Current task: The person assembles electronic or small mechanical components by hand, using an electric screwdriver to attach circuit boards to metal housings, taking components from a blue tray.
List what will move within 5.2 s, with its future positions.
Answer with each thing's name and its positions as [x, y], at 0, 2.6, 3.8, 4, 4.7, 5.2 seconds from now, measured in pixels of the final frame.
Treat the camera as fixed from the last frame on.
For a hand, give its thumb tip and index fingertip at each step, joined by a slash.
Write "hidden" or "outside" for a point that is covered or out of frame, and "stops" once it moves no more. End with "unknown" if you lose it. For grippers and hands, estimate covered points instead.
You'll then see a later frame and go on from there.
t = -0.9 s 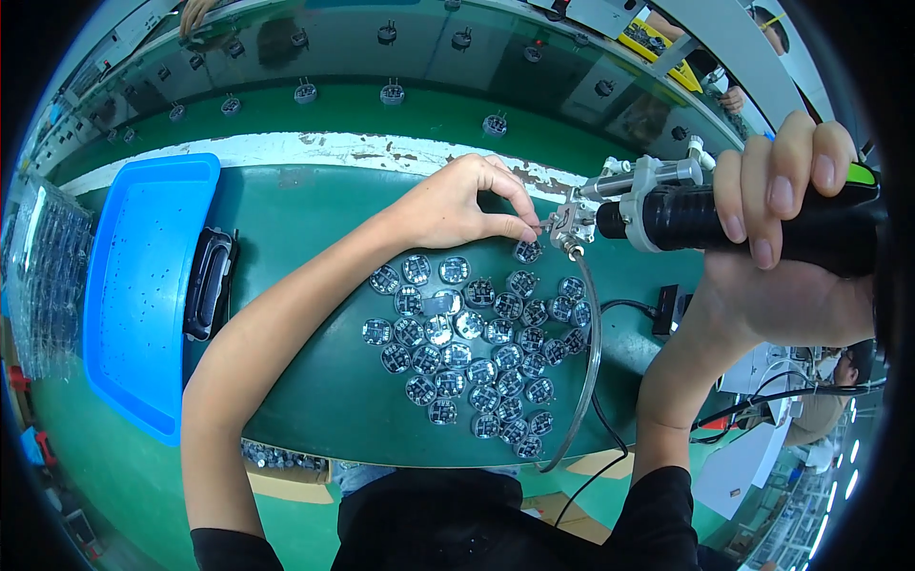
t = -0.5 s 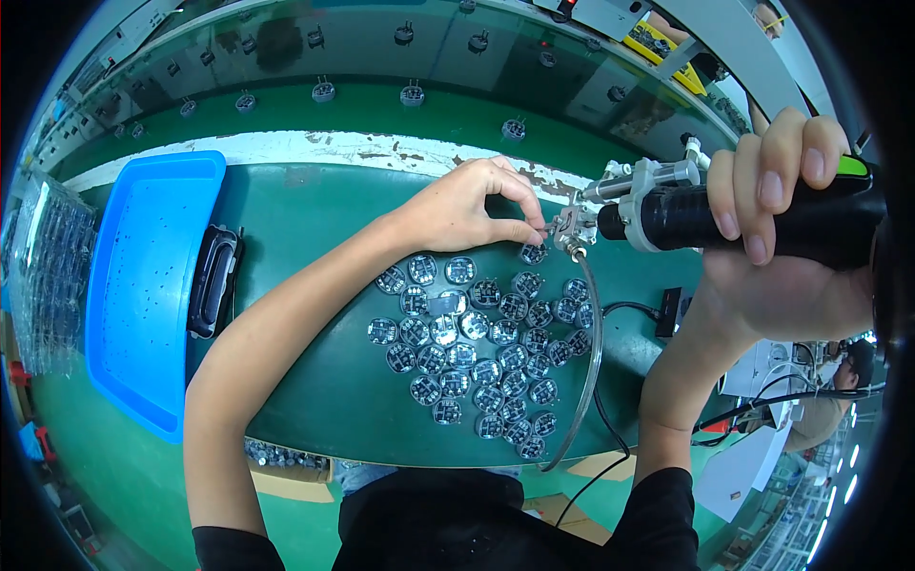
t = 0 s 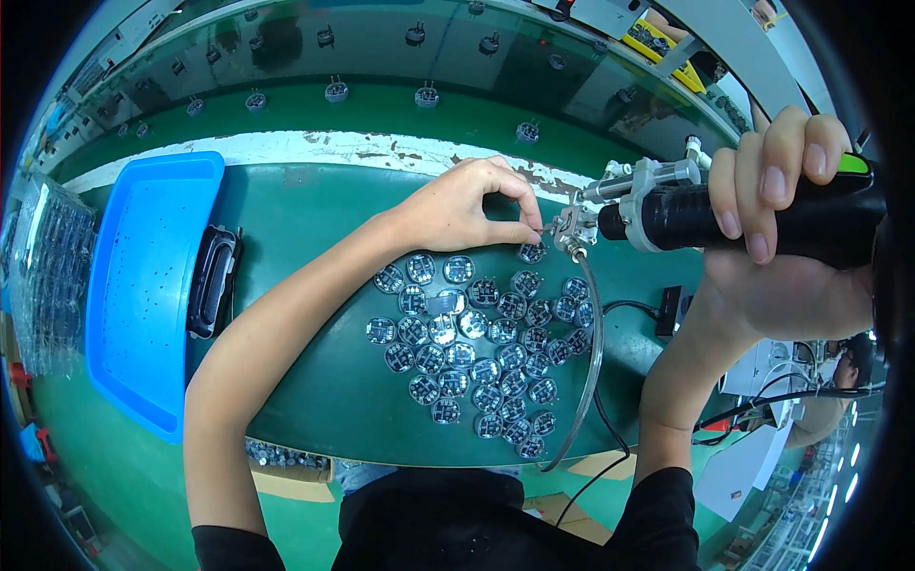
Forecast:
black electric screwdriver: [701, 218] [780, 240] [799, 168] [777, 180] [695, 220] [677, 208]
round metal housing with circuit board: [532, 251] hidden [491, 233] [499, 237] [523, 250] [529, 248]
left hand: [530, 243]/[526, 231] [551, 251]/[537, 212] [483, 247]/[491, 217] [488, 252]/[489, 220] [521, 268]/[507, 234] [523, 266]/[507, 232]

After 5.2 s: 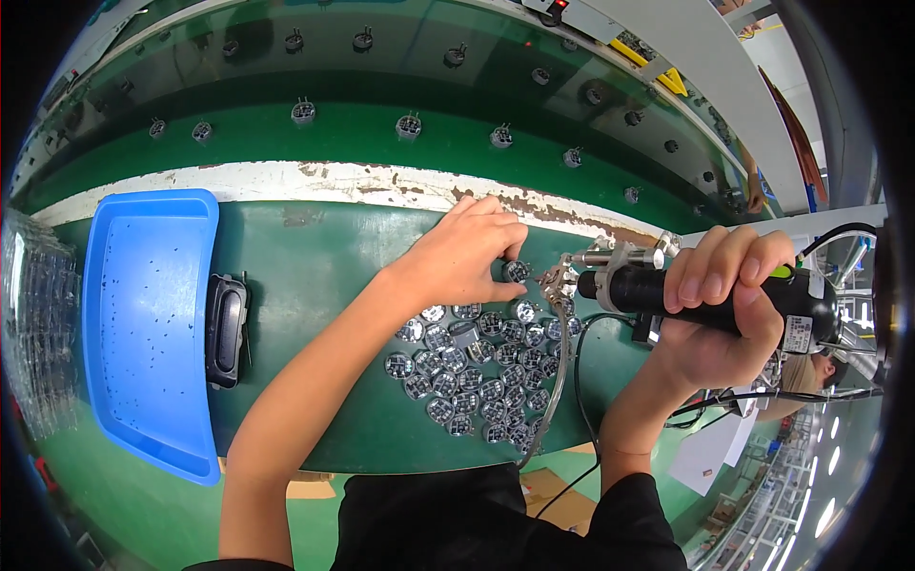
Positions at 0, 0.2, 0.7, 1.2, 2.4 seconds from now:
black electric screwdriver: [661, 290] [652, 289] [652, 271] [733, 324] [652, 280]
round metal housing with circuit board: [516, 270] [511, 272] [510, 269] [491, 299] hidden
round metal housing with circuit board: [409, 126] [409, 126] [409, 126] [409, 126] [518, 267]
left hand: [511, 287]/[498, 259] [509, 289]/[496, 261] [509, 287]/[496, 260] [475, 170]/[452, 141] [512, 303]/[522, 276]
right hand: [748, 288]/[750, 263] [744, 284]/[744, 259] [725, 256]/[721, 236] [807, 341]/[808, 324] [759, 279]/[733, 265]

